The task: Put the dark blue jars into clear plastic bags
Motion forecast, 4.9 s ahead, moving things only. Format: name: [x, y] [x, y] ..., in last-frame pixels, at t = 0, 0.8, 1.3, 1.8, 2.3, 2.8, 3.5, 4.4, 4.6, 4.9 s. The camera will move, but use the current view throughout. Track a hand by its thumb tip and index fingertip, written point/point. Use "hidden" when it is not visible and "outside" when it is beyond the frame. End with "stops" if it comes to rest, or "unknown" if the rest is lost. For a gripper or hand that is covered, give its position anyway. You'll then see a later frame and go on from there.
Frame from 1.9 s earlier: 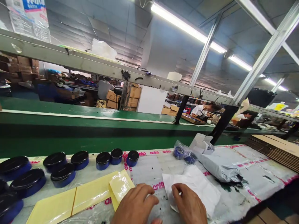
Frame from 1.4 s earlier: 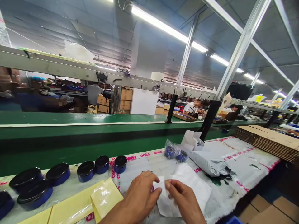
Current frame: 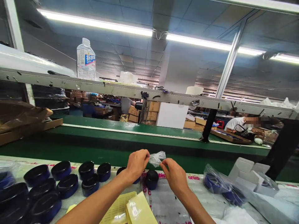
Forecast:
dark blue jar: [151, 179] [151, 179] [152, 183] [153, 182] [153, 181] [152, 182] [155, 180] [158, 178] [160, 182] [164, 183]
clear plastic bag: [157, 159] [154, 171] [154, 171] [155, 172] [154, 172] [153, 175] [156, 173] [158, 175] [160, 185] [163, 187]
left hand: [147, 159]/[150, 160] [142, 177]/[146, 181] [145, 178]/[144, 183] [143, 181]/[145, 181] [152, 183]/[148, 177] [147, 194]/[147, 178] [152, 172]/[148, 178] [155, 184]/[158, 171] [158, 177]/[156, 175] [160, 178]/[160, 178]
right hand: [162, 164]/[162, 167] [163, 183]/[160, 186] [166, 193]/[159, 191] [163, 187]/[160, 189] [161, 187]/[159, 177] [160, 192]/[159, 179] [162, 173]/[161, 176] [163, 182]/[162, 181] [166, 177]/[166, 181] [171, 176]/[168, 176]

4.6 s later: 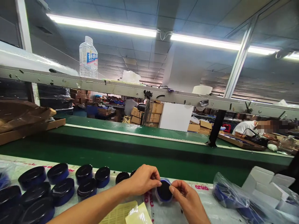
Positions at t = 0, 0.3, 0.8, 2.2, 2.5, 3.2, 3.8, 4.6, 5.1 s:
dark blue jar: [164, 190] [168, 192] [170, 192] [181, 199] [180, 196] [183, 194] [188, 195] [178, 194] [176, 193]
clear plastic bag: [164, 194] [168, 196] [170, 196] [181, 203] [181, 202] [186, 199] [187, 198] [179, 194] [177, 192]
left hand: [161, 185]/[160, 182] [163, 186]/[164, 185] [173, 181]/[169, 180] [181, 184]/[176, 183] unknown
right hand: [171, 185]/[170, 190] [176, 184]/[173, 183] [176, 182]/[176, 185] [186, 184]/[185, 190] [187, 193]/[183, 195] [196, 190]/[191, 192] [185, 200]/[185, 184] [183, 193]/[182, 199] [178, 200]/[180, 202]

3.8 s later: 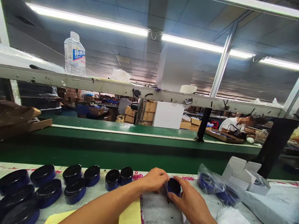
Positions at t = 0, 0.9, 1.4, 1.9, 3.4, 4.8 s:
dark blue jar: [174, 187] [164, 186] [163, 185] [163, 189] [159, 196] [172, 203]
clear plastic bag: [173, 190] [165, 187] [163, 185] [166, 189] [161, 193] [172, 199]
left hand: [169, 179]/[170, 182] [172, 206]/[171, 179] [168, 206]/[170, 173] [174, 215]/[172, 205] [170, 190]/[165, 187] [164, 180]/[168, 178]
right hand: [172, 191]/[172, 178] [168, 185]/[167, 191] [163, 192]/[166, 193] [169, 182]/[172, 191] [167, 196]/[168, 199] [179, 188]/[177, 183]

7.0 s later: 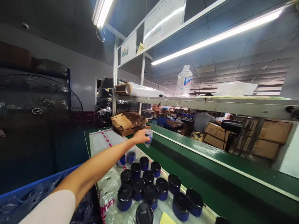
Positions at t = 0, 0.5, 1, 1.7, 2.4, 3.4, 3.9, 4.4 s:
clear plastic bag: hidden hidden hidden hidden hidden [265, 211] [262, 223] outside
left hand: [152, 138]/[150, 135] [130, 143]/[129, 141] outside unknown

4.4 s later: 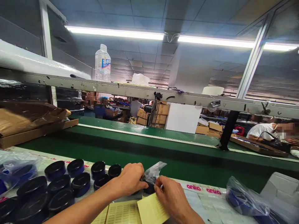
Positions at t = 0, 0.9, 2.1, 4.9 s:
dark blue jar: [149, 185] [153, 173] [158, 187] hidden
clear plastic bag: [153, 174] [154, 167] [159, 181] hidden
left hand: [145, 186]/[142, 179] [151, 172]/[146, 174] [156, 183]/[156, 183] [151, 200]/[155, 196]
right hand: [159, 186]/[156, 189] [158, 181]/[159, 182] [161, 179]/[161, 170] unknown

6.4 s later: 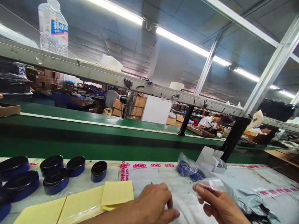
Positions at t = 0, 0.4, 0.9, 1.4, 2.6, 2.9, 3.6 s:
dark blue jar: [99, 171] [99, 171] [99, 171] [99, 171] [99, 171] [99, 171] [103, 162]
clear plastic bag: [208, 187] [162, 182] [143, 169] [123, 175] [105, 164] [102, 166] [104, 160]
left hand: [178, 216]/[172, 208] [165, 174]/[160, 178] [144, 170]/[137, 175] [123, 165]/[119, 167] [85, 172]/[85, 177] [87, 176]/[84, 183] [93, 158]/[97, 161]
right hand: [197, 184]/[195, 189] [162, 184]/[161, 182] [141, 166]/[140, 175] [122, 160]/[126, 170] [109, 171]/[105, 176] [109, 176]/[105, 180] [108, 158]/[112, 162]

